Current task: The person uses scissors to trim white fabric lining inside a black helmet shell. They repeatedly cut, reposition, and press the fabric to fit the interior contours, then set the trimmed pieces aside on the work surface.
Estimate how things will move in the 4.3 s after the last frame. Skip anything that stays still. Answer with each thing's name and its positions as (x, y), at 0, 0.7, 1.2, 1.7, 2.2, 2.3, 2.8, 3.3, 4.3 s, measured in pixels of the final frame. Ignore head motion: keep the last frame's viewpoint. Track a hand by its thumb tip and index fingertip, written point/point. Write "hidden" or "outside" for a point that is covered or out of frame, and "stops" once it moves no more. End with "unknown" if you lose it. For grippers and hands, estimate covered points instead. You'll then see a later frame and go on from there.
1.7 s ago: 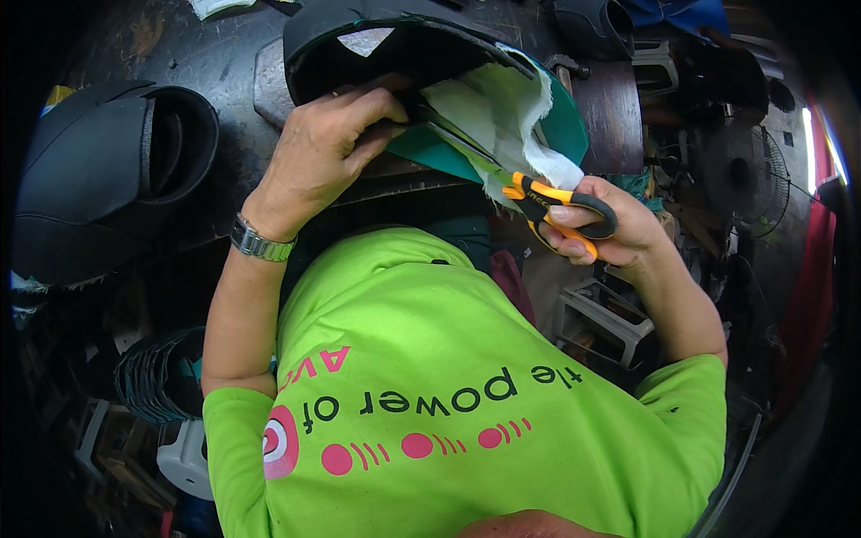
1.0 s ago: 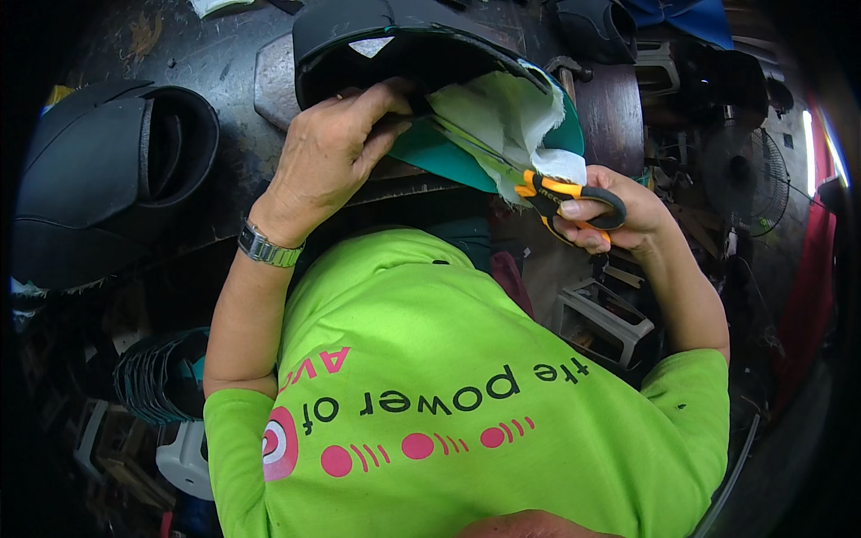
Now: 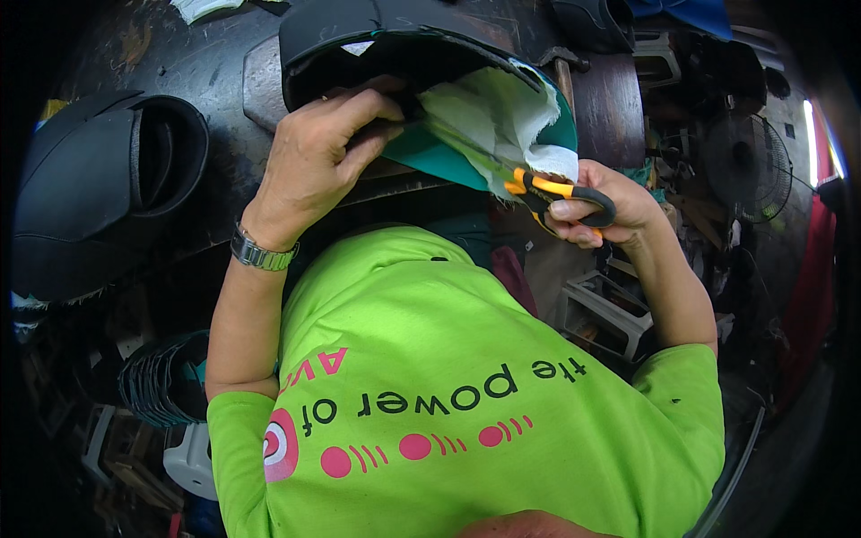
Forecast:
orange and black scissors: (522, 182) (516, 181) (515, 181) (510, 180) (509, 186) (506, 186) (635, 124) (598, 89) (604, 99)
left hand: (385, 135)/(388, 117) (381, 136)/(388, 119) (380, 139)/(389, 122) (376, 140)/(388, 124) (385, 144)/(388, 123) (385, 144)/(388, 123) (394, 126)/(394, 100) (386, 101)/(385, 81) (389, 93)/(391, 74)
right hand: (552, 211)/(539, 202) (546, 205)/(534, 204) (534, 211)/(516, 186) (535, 206)/(514, 191) (531, 211)/(506, 194) (531, 213)/(505, 194) (610, 160)/(617, 117) (604, 118)/(606, 80) (421, 129)/(444, 96)

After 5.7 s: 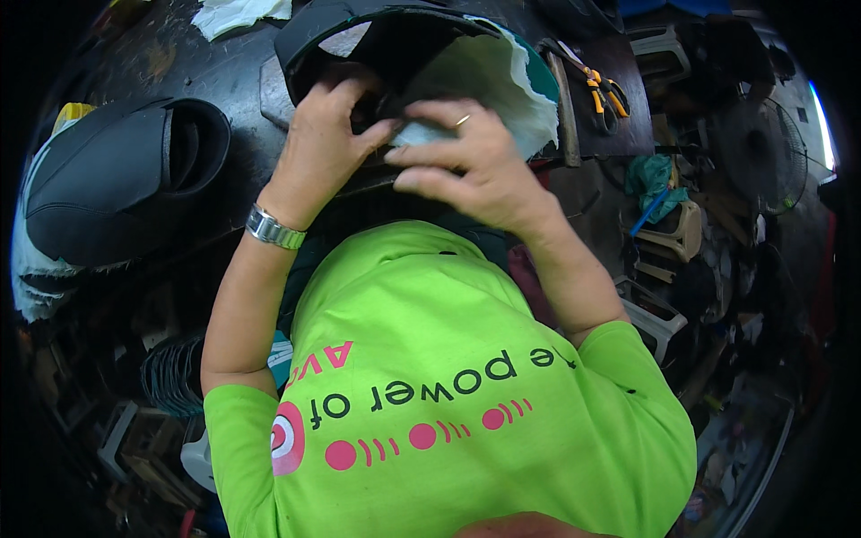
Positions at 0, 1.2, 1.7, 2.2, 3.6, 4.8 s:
black shoe-shaped shell with white fabric lining: (414, 67) (411, 68) (409, 71) (410, 71) (396, 82) (401, 81)
left hand: (390, 117)/(376, 82) (370, 144)/(364, 126) (363, 172)/(379, 116) (356, 186)/(391, 130) (379, 161)/(403, 139) (444, 135)/(444, 123)
right hand: (406, 177)/(397, 139) (421, 138)/(407, 121) (407, 173)/(397, 122) (425, 187)/(404, 147) (559, 103)/(559, 86) (607, 94)/(606, 84)

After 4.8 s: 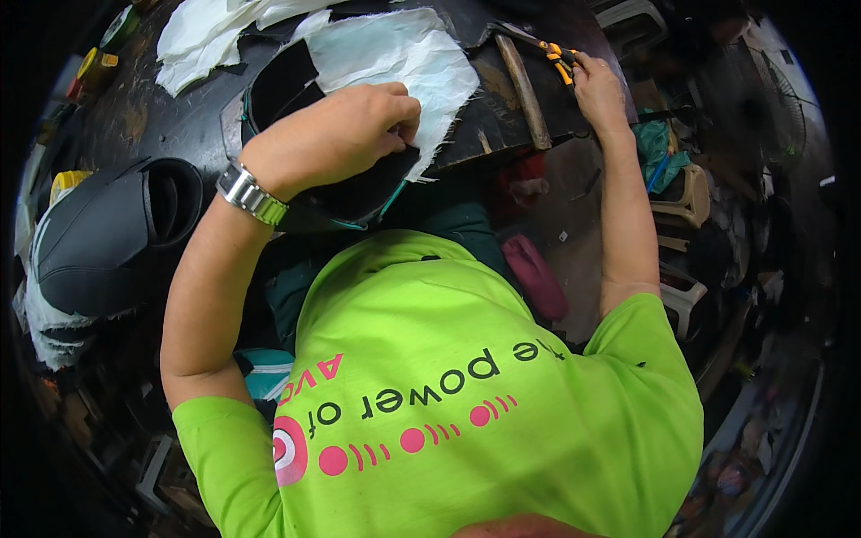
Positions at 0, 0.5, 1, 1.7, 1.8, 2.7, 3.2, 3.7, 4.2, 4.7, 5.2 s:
black shoe-shaped shell with white fabric lining: (347, 101) (345, 107) (341, 111) (347, 114) (348, 114) (341, 121) (343, 102) (344, 89) (337, 92) (366, 121) (356, 119)
orange and black scissors: (554, 54) (555, 53) (553, 71) (503, 171) (503, 167) (579, 71) (576, 68) (571, 64) (566, 59) stops
wooden-handled hammer: (522, 83) (522, 83) (522, 83) (522, 83) (522, 83) (522, 83) (522, 83) (541, 38) (423, 119) (349, 94) (335, 74)
left hand: (399, 144)/(396, 132) (410, 130)/(409, 120) (406, 128)/(405, 119) (417, 120)/(413, 117) (417, 120)/(414, 116) (339, 259)/(322, 229) (240, 148)/(231, 118) (233, 92)/(209, 64) (306, 117)/(242, 65) (311, 32)/(295, 4) (320, 23)/outside
right hand: (575, 67)/(574, 57) (579, 72)/(575, 58) (571, 117)/(566, 101) (538, 211)/(552, 182) (536, 208)/(549, 183) (590, 91)/(599, 88) (539, 77)/(548, 61) (503, 96)/(506, 38) (440, 143)/(426, 99) (362, 124)/(343, 87) (358, 96)/(341, 59)

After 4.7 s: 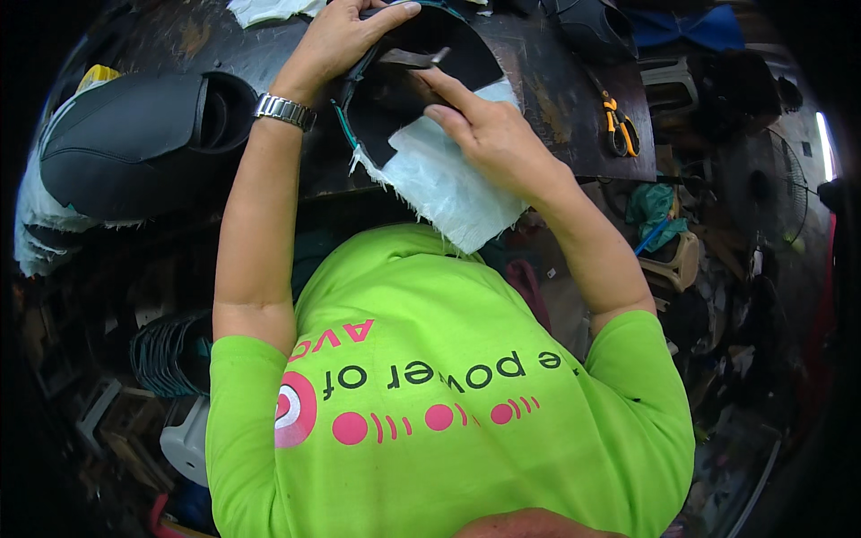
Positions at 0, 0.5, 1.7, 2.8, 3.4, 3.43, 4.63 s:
black shoe-shaped shell with white fabric lining: (420, 114) (410, 109) (405, 125) (435, 112) (449, 96) (450, 91) (429, 110)
wooden-handled hammer: (428, 83) (426, 60) (511, 103) (430, 79) (455, 141) (460, 138) (430, 81)
left hand: (405, 13)/outside (417, 8)/outside (432, 14)/(418, 7) (423, 23)/(432, 11) (428, 36)/(437, 9) (428, 38)/(438, 9) (422, 18)/(426, 7)
right hand: (431, 114)/(420, 75) (438, 88)/(431, 48) (498, 126)/(507, 94) (428, 113)/(434, 75) (455, 178)/(457, 133) (457, 176)/(461, 128) (429, 113)/(430, 77)

